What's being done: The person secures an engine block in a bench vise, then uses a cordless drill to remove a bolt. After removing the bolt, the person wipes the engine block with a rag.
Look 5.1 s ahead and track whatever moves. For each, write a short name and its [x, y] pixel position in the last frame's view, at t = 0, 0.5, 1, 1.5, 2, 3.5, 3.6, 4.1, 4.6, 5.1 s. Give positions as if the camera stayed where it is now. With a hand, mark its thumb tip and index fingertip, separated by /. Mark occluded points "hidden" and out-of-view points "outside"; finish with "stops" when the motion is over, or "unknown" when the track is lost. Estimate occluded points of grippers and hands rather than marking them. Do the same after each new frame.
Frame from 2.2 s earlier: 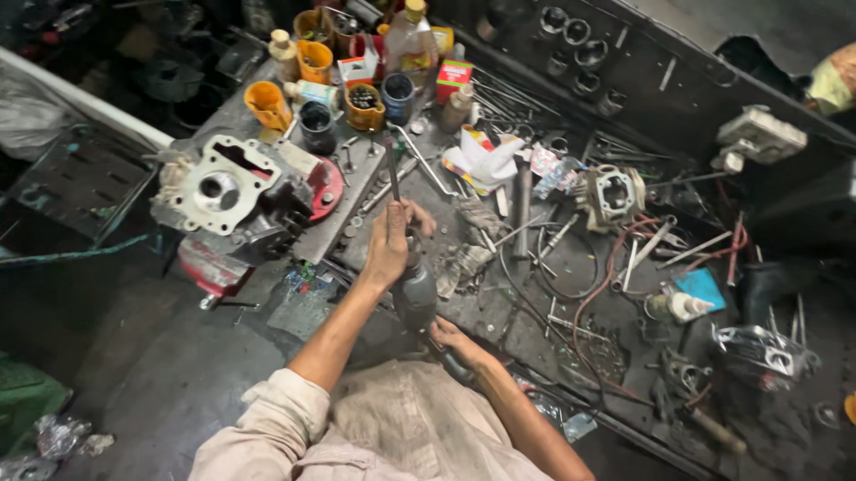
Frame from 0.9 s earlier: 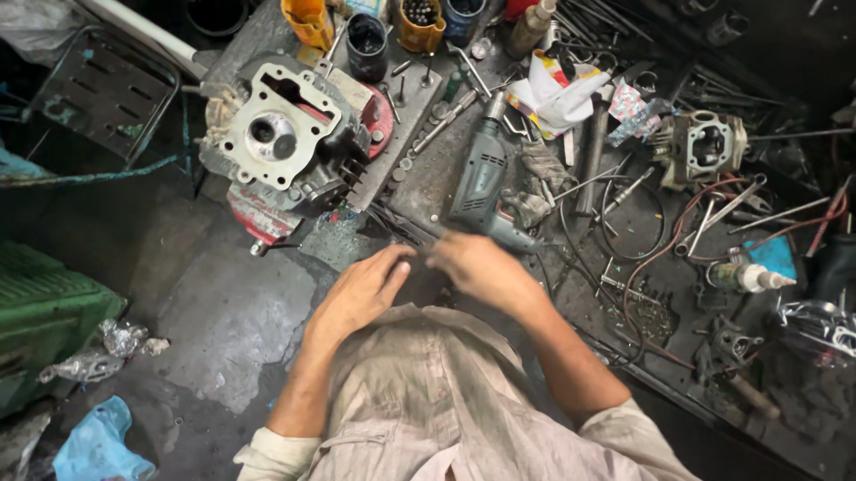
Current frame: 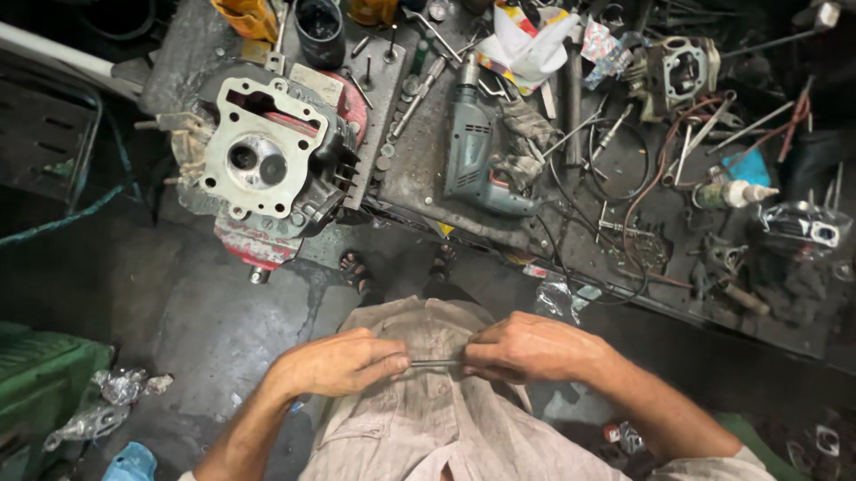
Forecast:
thin dark rod tool: [435, 362] [426, 284] [512, 385] [442, 437] outside [236, 474] [242, 454] outside outside outside
left hand: [401, 363]/[391, 370] [440, 311]/[431, 298] [516, 403]/[518, 390] [460, 452]/[456, 440] outside [245, 479]/[238, 456] [257, 464]/[251, 442] outside/[308, 480] outside outside
right hand: [485, 377]/[483, 360] [503, 330]/[501, 321] [523, 418]/[529, 399] [502, 461]/[501, 453] outside outside outside outside/[362, 477] outside outside

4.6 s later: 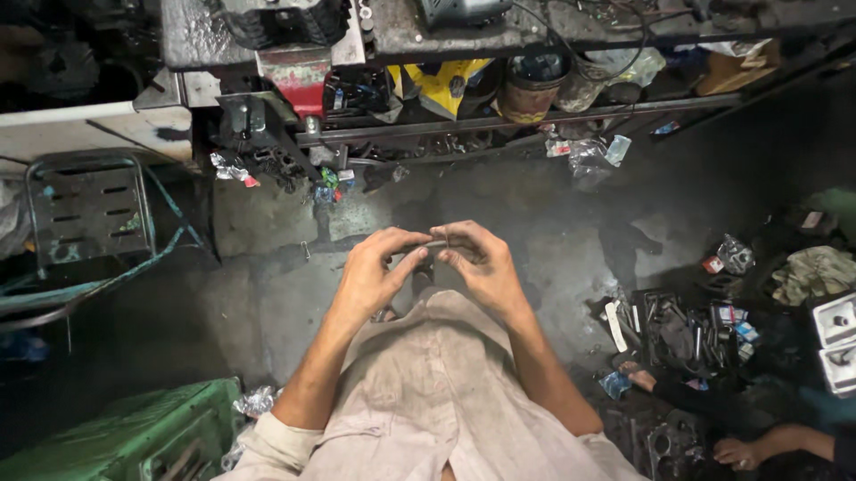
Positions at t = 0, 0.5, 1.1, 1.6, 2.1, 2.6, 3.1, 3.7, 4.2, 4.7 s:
thin dark rod tool: [428, 244] [418, 243] [401, 270] [422, 253] [432, 255] [424, 243] [419, 246] [403, 255] [397, 251] [412, 244]
left hand: [423, 254]/[425, 237] [418, 250]/[420, 239] [409, 245]/[411, 238] [434, 254]/[434, 241] [434, 251]/[442, 245] [434, 247]/[439, 228] [433, 249]/[439, 229] [425, 253]/[430, 220] [425, 257]/[423, 217] [424, 248]/[429, 233]
right hand: [441, 256]/[440, 232] [427, 243]/[427, 234] [420, 250]/[428, 236] [483, 224]/[447, 212] [448, 269]/[455, 261] [452, 262]/[448, 248] [443, 260]/[440, 257] [442, 266]/[437, 248] [464, 247]/[436, 240] [469, 237]/[442, 223]

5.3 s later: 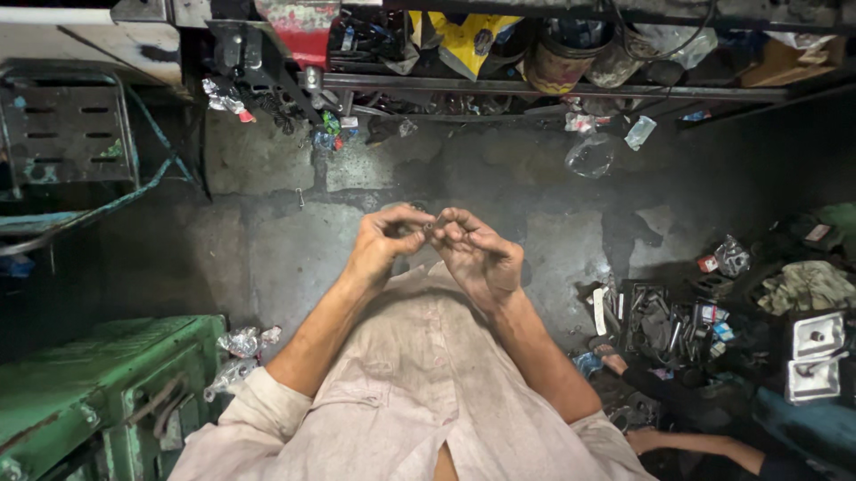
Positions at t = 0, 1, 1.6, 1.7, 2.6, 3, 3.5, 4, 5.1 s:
thin dark rod tool: [419, 230] [410, 240] [377, 295] [382, 301] [440, 97] [455, 22] [425, 8] outside outside
left hand: [427, 237]/[432, 219] [410, 231]/[420, 234] [385, 290]/[396, 281] [396, 302]/[403, 289] [442, 105]/[450, 54] [471, 27]/[480, 7] [427, 31]/[424, 9] outside outside
right hand: [477, 238]/[448, 214] [449, 236]/[441, 234] [392, 329]/[386, 297] [389, 329]/[382, 305] [466, 132]/[488, 53] outside [460, 13]/outside outside outside

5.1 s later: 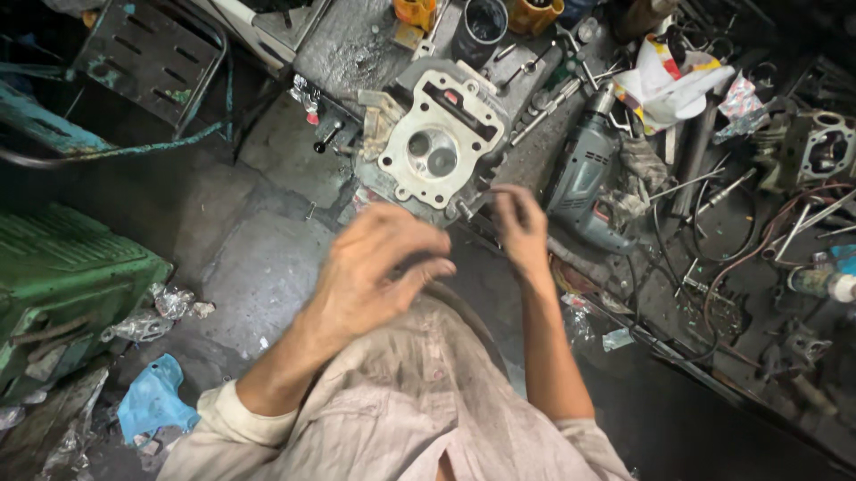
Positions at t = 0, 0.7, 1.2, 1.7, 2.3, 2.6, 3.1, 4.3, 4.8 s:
left hand: [449, 268]/[442, 241] [427, 226]/[441, 153] [408, 231]/[431, 200] [413, 223]/[439, 190] [437, 181]/[498, 83] [426, 180]/[486, 94] [401, 187]/[464, 104] [384, 205]/[443, 113] [401, 197]/[446, 110]
right hand: [502, 199]/[498, 194] [460, 182]/[443, 169] [459, 180]/[440, 168] [442, 190]/[433, 182] [429, 211]/[427, 205] [403, 222]/[411, 218] [416, 220]/[412, 205] [402, 220]/[395, 191] [414, 231]/[408, 206]

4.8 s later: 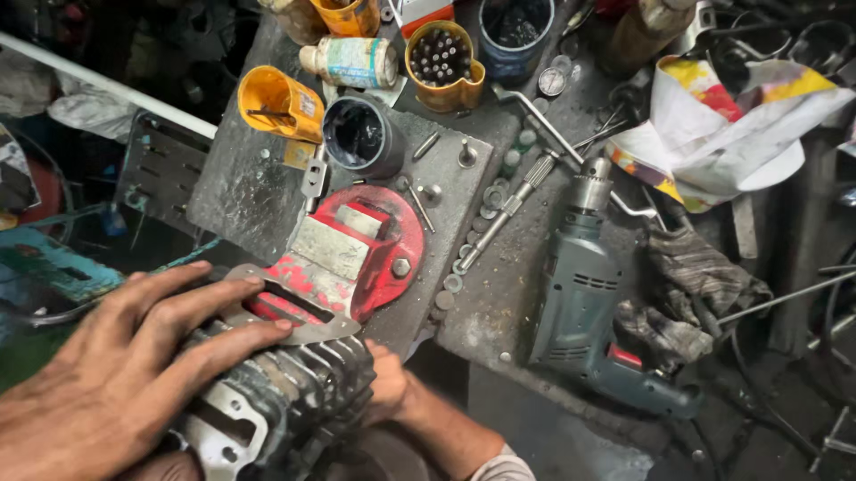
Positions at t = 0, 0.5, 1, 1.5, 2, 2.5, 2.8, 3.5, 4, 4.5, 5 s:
left hand: [226, 456]/[266, 318] [211, 463]/[265, 329] [223, 480]/[266, 335] [207, 477]/[262, 334] [217, 480]/[266, 335] [222, 472]/[268, 337] [233, 436]/[269, 341] [233, 460]/[265, 335] [233, 437]/[267, 343] [238, 416]/[268, 339] [236, 402]/[263, 336]
right hand: [327, 423]/[312, 392] [320, 423]/[310, 393] [311, 413]/[300, 388] [298, 411]/[288, 386] [313, 404]/[309, 377] [321, 420]/[314, 395] [305, 423]/[293, 390] [306, 416]/[303, 394] [315, 422]/[299, 386] [296, 437]/[277, 386] [298, 412]/[271, 364]

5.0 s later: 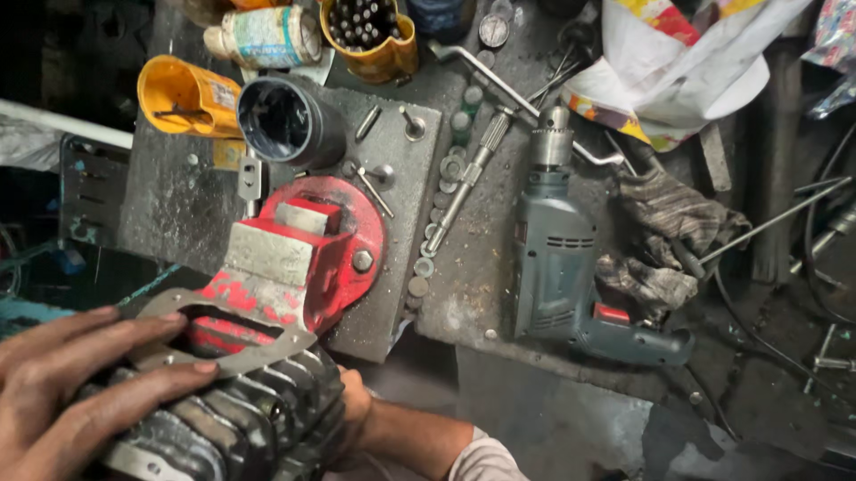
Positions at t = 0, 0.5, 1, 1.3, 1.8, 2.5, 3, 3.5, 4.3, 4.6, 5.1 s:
grey electric drill: [556, 267] [556, 267] [556, 267] [556, 267] [556, 267] [560, 237] [521, 390] [563, 362] [528, 350] [531, 344] [505, 376]
thin dark rod tool: hidden hidden hidden hidden [375, 412] [375, 412] [375, 412] [375, 412] [389, 397] [391, 383] [387, 380]
left hand: [183, 442]/[203, 362] outside/[205, 354] outside/[173, 369] outside/[123, 403] outside outside [498, 386]/[457, 317] [439, 422]/[426, 391] [428, 402]/[424, 377] [430, 392]/[426, 368] [467, 419]/[448, 377]
right hand: [276, 429]/[240, 383] [290, 433]/[285, 403] [363, 411]/[347, 385] [388, 413]/[375, 388] [424, 394]/[420, 364] [525, 251]/[599, 155] outside/[573, 389] [593, 440]/[556, 380] [562, 408]/[538, 338] [569, 399]/[554, 337] [548, 413]/[526, 351]

